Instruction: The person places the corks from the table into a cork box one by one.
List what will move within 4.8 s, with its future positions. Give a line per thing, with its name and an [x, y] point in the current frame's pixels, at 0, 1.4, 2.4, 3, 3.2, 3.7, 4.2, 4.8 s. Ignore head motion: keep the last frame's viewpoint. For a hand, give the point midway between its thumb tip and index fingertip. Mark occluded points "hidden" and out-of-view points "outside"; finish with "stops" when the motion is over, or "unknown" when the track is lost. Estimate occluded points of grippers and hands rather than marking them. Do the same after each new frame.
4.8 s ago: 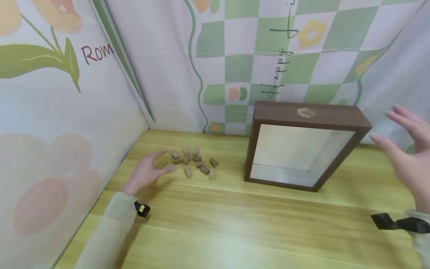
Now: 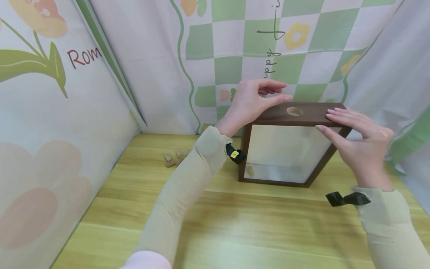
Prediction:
pale beige cork: [168, 158] [168, 158] [168, 158] [168, 157] [168, 157] [166, 157] [166, 152] [175, 146]
left hand: [297, 93] [186, 132] [177, 153] [178, 154] [179, 154] [177, 152] [176, 148] [186, 143]

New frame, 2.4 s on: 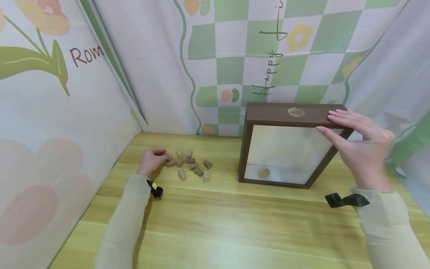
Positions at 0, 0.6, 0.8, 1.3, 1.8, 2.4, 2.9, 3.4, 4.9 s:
pale beige cork: [169, 156] [169, 156] [169, 156] [167, 156] [167, 152] [176, 145] [194, 139] [212, 122] [294, 99]
left hand: [177, 153] [179, 154] [179, 154] [177, 152] [177, 148] [187, 142] [203, 136] [218, 119] [301, 98]

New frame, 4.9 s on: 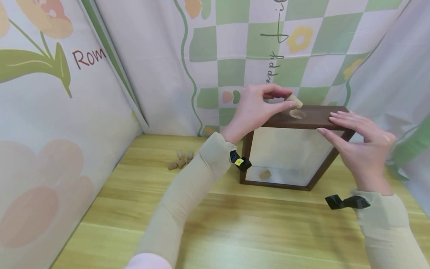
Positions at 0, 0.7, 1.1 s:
pale beige cork: [295, 101] [295, 114] [294, 178]

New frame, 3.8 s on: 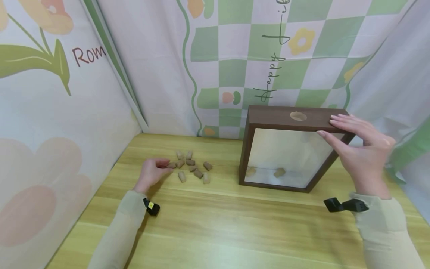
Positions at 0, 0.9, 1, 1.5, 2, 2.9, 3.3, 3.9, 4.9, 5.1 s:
brown cork: [171, 166] [172, 164] [172, 161] [176, 151] [187, 139] [211, 117] [227, 108] [254, 106] [299, 102] [299, 109]
left hand: [180, 166] [180, 163] [181, 161] [184, 151] [193, 139] [218, 117] [233, 110] [259, 107] [304, 101] [305, 105]

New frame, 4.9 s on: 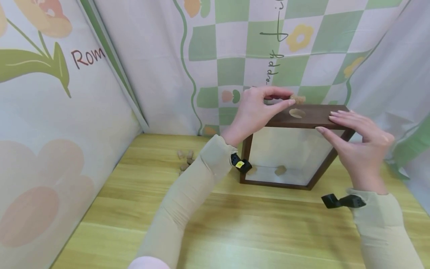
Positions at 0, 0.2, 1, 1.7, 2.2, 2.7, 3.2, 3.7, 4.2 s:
brown cork: [298, 99] [298, 107] [289, 180] stops
left hand: [303, 98] [303, 102] [301, 97] [243, 95] [195, 112] [186, 139] [189, 149] stops

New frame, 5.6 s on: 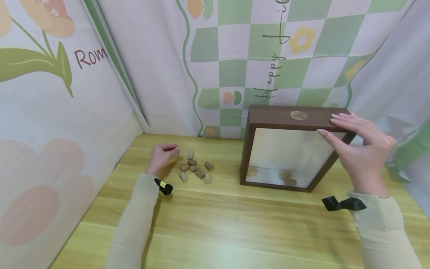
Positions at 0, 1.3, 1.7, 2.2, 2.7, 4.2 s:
light beige cork: [177, 151] [197, 132] [207, 122] [222, 115] [250, 100] [298, 111]
left hand: [187, 147] [205, 130] [214, 121] [228, 115] [255, 100] [307, 106]

